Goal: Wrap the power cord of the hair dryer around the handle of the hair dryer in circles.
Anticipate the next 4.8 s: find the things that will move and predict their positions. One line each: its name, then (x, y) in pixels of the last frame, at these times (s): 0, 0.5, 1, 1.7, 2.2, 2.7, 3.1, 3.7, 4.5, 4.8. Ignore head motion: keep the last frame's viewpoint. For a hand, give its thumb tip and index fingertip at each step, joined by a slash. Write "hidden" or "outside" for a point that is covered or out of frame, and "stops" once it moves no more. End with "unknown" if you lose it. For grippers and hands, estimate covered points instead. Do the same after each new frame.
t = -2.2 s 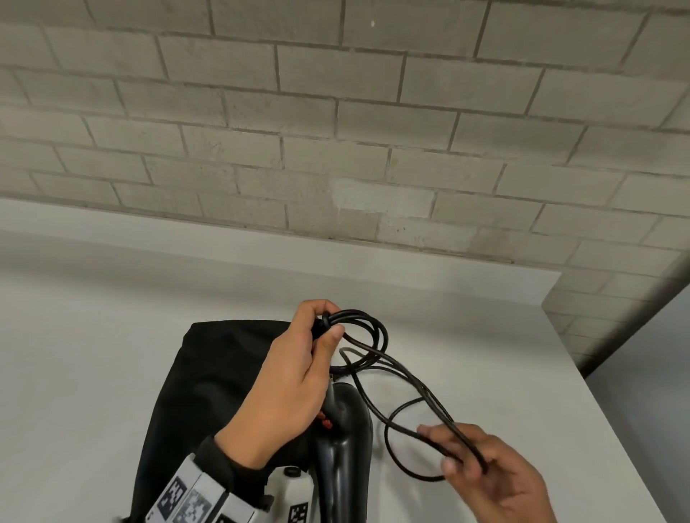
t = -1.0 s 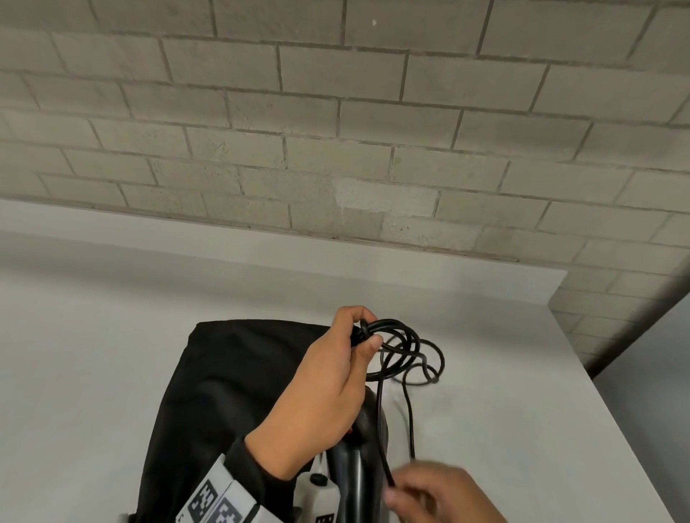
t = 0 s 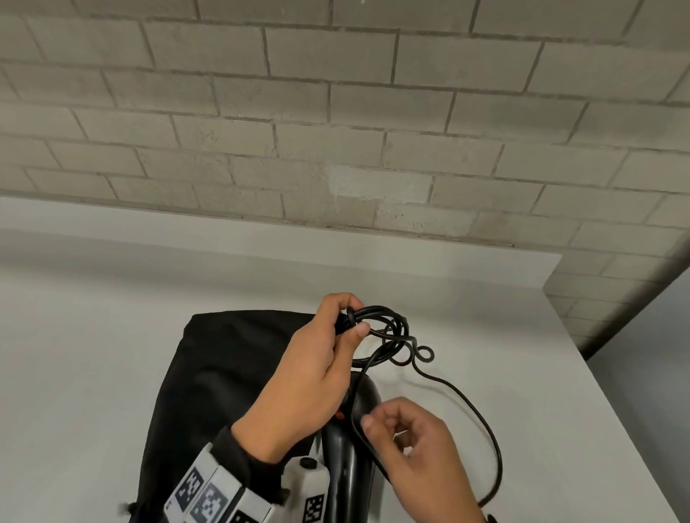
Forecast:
black hair dryer with power cord: (356, 404) (364, 412) (365, 411) (360, 408) (359, 409) (355, 409) (359, 409) (359, 411) (355, 444) (357, 443)
left hand: (365, 322)/(368, 316) (378, 330)/(382, 321) (379, 330)/(384, 323) (372, 326)/(377, 319) (370, 325)/(375, 318) (356, 323)/(360, 315) (364, 327)/(366, 320) (360, 332)/(368, 329) (400, 367)/(387, 350) (398, 352)/(388, 357)
right hand: (360, 424)/(365, 439) (365, 461)/(373, 463) (436, 505)/(425, 480) (375, 486)/(399, 497) (445, 512)/(425, 432) (498, 400)/(491, 415) (481, 437)/(471, 450) (415, 375)/(412, 354) (391, 333)/(383, 317) (395, 327)/(387, 315)

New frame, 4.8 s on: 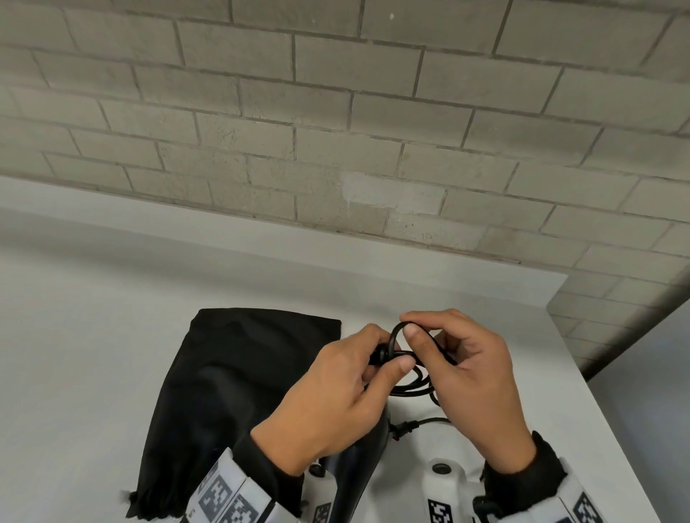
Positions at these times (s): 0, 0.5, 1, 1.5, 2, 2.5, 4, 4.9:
black hair dryer with power cord: (367, 444) (370, 437) (373, 436) (373, 437) (373, 430) (374, 427) (340, 414) (342, 427)
left hand: (412, 357)/(400, 362) (398, 346)/(399, 339) (402, 348)/(403, 355) (409, 353)/(406, 350) (401, 342)/(399, 345) (398, 346)/(397, 343) (380, 326)/(386, 325) (390, 333)/(393, 329)
right hand: (409, 333)/(402, 321) (401, 371)/(404, 337) (404, 366)/(395, 372) (400, 362)/(386, 358) (403, 382)/(405, 364) (400, 371)/(399, 403) (534, 424)/(533, 408) (366, 395)/(379, 384)

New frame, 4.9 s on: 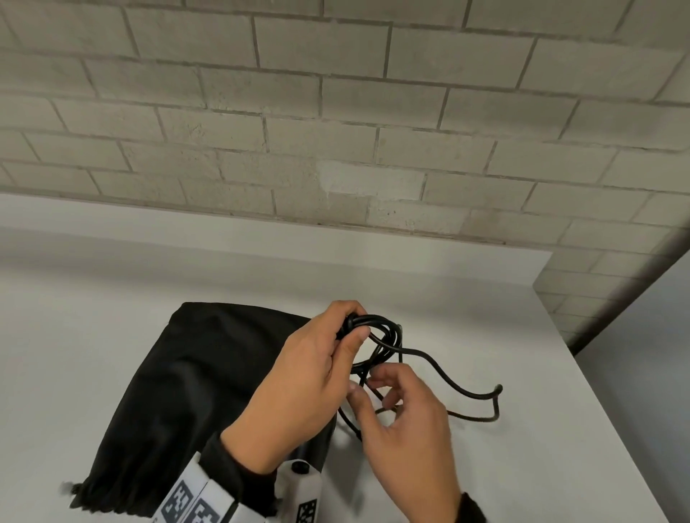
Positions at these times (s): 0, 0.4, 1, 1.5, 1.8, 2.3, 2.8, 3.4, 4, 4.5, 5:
black hair dryer with power cord: (325, 429) (319, 429) (316, 433) (316, 435) (310, 422) (310, 424) (311, 429) (304, 421) (305, 424) (299, 449) (303, 448)
left hand: (368, 328)/(373, 323) (359, 323)/(363, 323) (358, 324)/(362, 325) (356, 322)/(361, 321) (340, 314)/(348, 314) (343, 316)/(349, 314) (345, 316)/(351, 314) (331, 310)/(339, 307) (332, 317)/(333, 312) (374, 359)/(349, 329) (356, 337)/(349, 348)
right hand: (349, 393)/(363, 380) (369, 497)/(371, 489) (425, 431)/(415, 412) (343, 428)/(339, 424) outside (405, 421)/(410, 379) (377, 399)/(383, 380) (474, 440)/(463, 423) (378, 388)/(375, 384) (365, 315)/(360, 311) (361, 303)/(355, 303)

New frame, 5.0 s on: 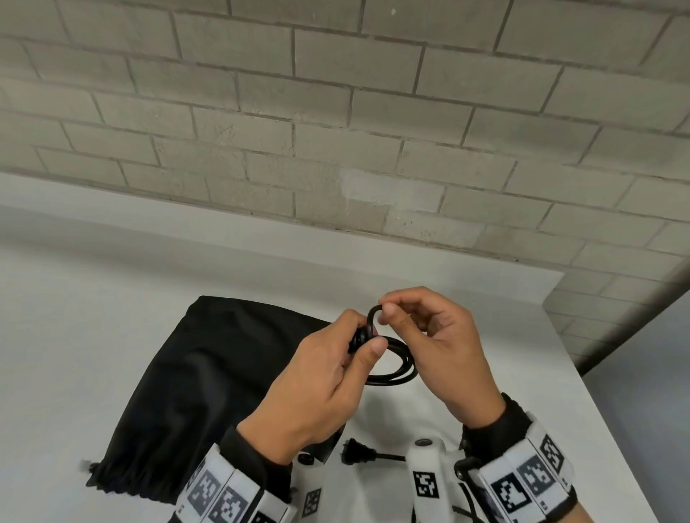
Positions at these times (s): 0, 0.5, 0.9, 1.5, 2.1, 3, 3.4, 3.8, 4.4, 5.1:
black hair dryer with power cord: (328, 440) (331, 431) (333, 429) (334, 424) (334, 419) (329, 405) (331, 413) stops
left hand: (385, 337)/(374, 348) (365, 328)/(368, 311) (370, 324)/(374, 333) (365, 318)/(374, 306) (374, 330)/(374, 318) (359, 311)/(360, 307) (364, 320)/(364, 314) (356, 315)/(357, 309) (368, 318)/(369, 313) (361, 318)/(363, 311)
right hand: (388, 306)/(381, 305) (384, 351)/(374, 344) (381, 350)/(366, 339) (370, 358)/(361, 380) (384, 381)/(377, 377) (427, 379)/(416, 375) (442, 430)/(443, 434) (478, 434)/(461, 438) (351, 384)/(355, 371) (496, 471)/(474, 450)

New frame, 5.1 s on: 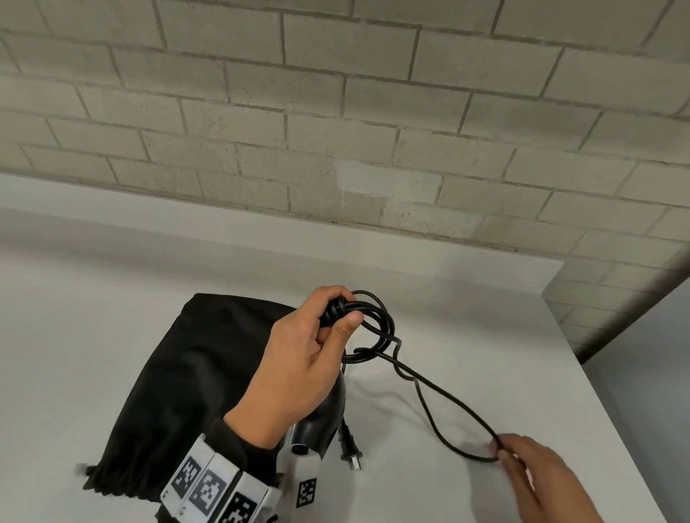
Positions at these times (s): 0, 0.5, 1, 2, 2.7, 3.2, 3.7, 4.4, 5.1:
black hair dryer with power cord: (328, 410) (329, 422) (331, 413) (322, 397) (318, 396) (326, 407) (325, 426) (331, 415) (331, 416)
left hand: (358, 315)/(360, 307) (371, 320)/(371, 312) (369, 317)/(371, 308) (344, 307)/(345, 300) (336, 305)/(339, 298) (355, 312)/(357, 310) (383, 343)/(366, 318) (359, 335)/(359, 318) (361, 326)/(363, 305)
right hand: (498, 463)/(476, 444) (351, 364)/(343, 361) (476, 494)/(460, 484) (367, 407)/(358, 411) (515, 417)/(499, 416) (379, 376)/(383, 341) (384, 314)/(377, 306) (368, 316)/(361, 311) (371, 338)/(358, 333)

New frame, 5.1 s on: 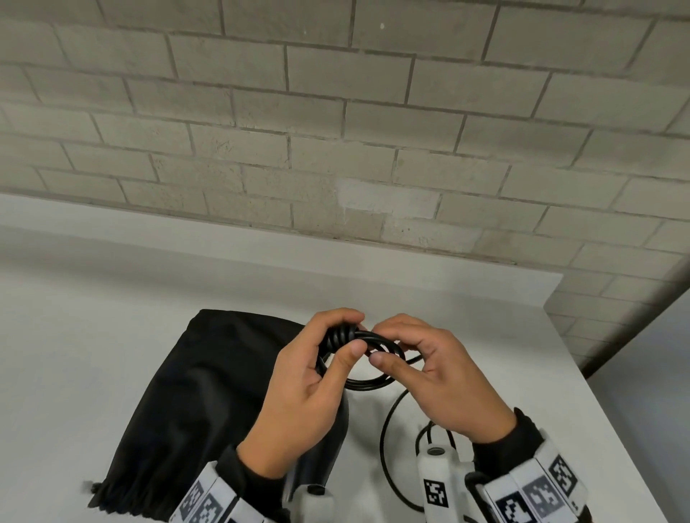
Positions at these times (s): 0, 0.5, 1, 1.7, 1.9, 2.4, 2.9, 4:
black hair dryer with power cord: (334, 429) (337, 438) (337, 435) (336, 423) (334, 427) (334, 421) (330, 409) (332, 408)
left hand: (362, 340)/(364, 320) (360, 335)/(368, 316) (367, 347)/(363, 318) (353, 341)/(355, 316) (350, 340)/(349, 317) (354, 341)/(352, 317) (348, 328)/(349, 308) (339, 332)/(337, 313)
right hand: (372, 353)/(360, 347) (371, 361)/(388, 345) (366, 363)/(353, 366) (376, 431)/(364, 379) (374, 402)/(366, 389) (425, 392)/(395, 395) (320, 458)/(324, 427) (483, 410)/(452, 407)

